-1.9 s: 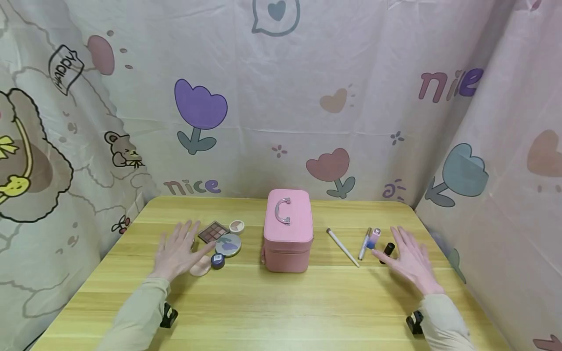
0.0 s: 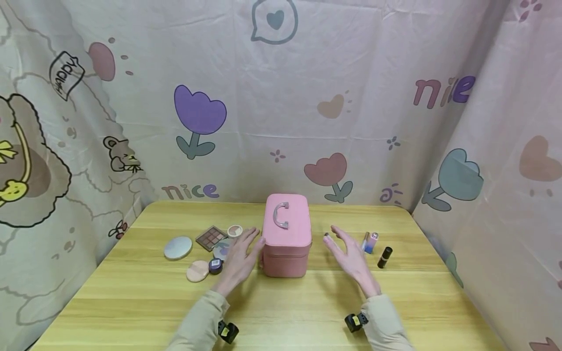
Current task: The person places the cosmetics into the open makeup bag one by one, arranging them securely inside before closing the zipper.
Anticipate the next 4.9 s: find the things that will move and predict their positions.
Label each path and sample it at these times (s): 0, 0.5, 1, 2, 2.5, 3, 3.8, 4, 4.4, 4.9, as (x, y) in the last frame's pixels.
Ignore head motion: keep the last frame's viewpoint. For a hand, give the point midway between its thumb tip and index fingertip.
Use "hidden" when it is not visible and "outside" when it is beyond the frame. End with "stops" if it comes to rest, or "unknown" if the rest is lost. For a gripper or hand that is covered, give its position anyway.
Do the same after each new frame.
pink makeup case with hinged lid: (286, 235) (286, 235) (287, 235) (291, 231) (293, 230) (299, 231) (304, 234) (305, 234) stops
left hand: (254, 236) (261, 238) (262, 238) (265, 232) (274, 228) (293, 224) (261, 234) (258, 236) (261, 239) (260, 245)
right hand: (325, 233) (317, 235) (309, 237) (312, 237) (310, 237) (320, 234) (341, 225) (342, 224) stops

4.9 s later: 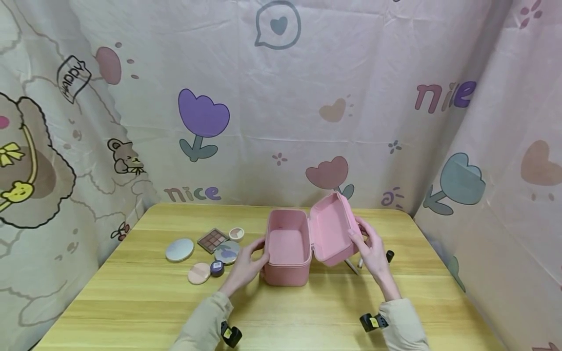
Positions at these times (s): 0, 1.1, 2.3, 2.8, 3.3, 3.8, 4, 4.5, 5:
square eyeshadow palette: (213, 241) (213, 241) (213, 241) (213, 241) (212, 240) (206, 235) (206, 233) (222, 224) (246, 220)
left hand: (262, 247) (240, 243) (196, 244) (198, 245) (198, 244) (192, 239) (193, 237) (211, 229) (233, 224)

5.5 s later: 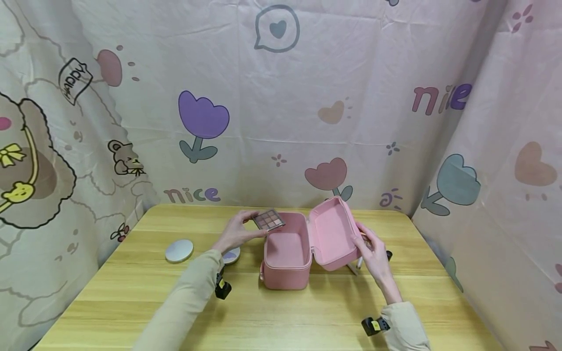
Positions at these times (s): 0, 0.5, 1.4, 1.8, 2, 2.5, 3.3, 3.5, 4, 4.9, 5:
square eyeshadow palette: (269, 221) (283, 223) (294, 227) (294, 228) (285, 245) stops
left hand: (256, 224) (270, 224) (279, 228) (279, 230) (279, 229) (277, 224) (248, 229) (240, 232) (225, 245) (223, 254) (223, 254)

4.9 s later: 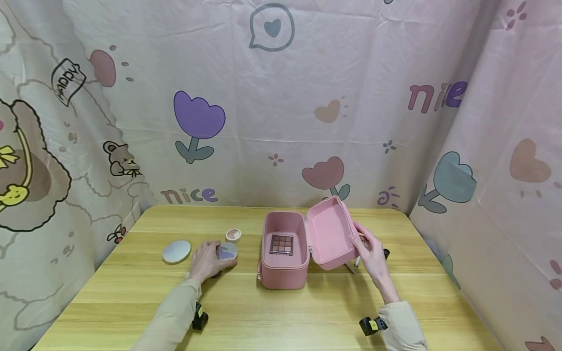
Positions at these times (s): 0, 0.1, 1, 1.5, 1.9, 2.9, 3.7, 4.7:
round mirrored compact: (227, 252) (227, 251) (237, 233) (253, 224) (269, 219) (288, 222) (283, 245) (283, 245)
left hand: (220, 255) (220, 254) (232, 235) (249, 225) (264, 220) (284, 224) (279, 223) (235, 220)

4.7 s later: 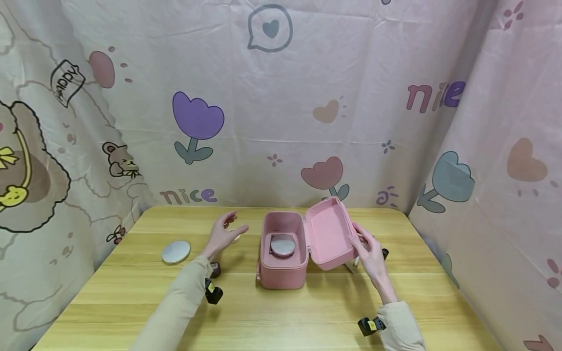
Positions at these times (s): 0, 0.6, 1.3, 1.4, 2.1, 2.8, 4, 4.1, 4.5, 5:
round silver-white compact: (176, 252) (176, 252) (176, 252) (176, 252) (179, 249) (197, 236) (245, 223) (250, 222) (267, 219) (279, 221)
left hand: (234, 221) (193, 228) (166, 247) (167, 249) (171, 252) (191, 238) (243, 224) (247, 223) (264, 220) (276, 223)

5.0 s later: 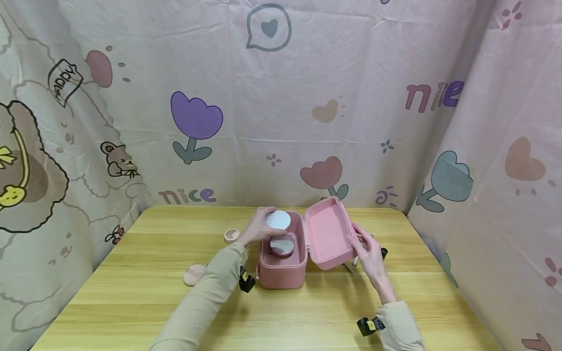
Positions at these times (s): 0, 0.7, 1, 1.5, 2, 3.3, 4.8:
round silver-white compact: (278, 220) (285, 225) (284, 238) stops
left hand: (275, 223) (282, 228) (281, 226) (277, 221) (258, 213) (225, 228) (225, 236)

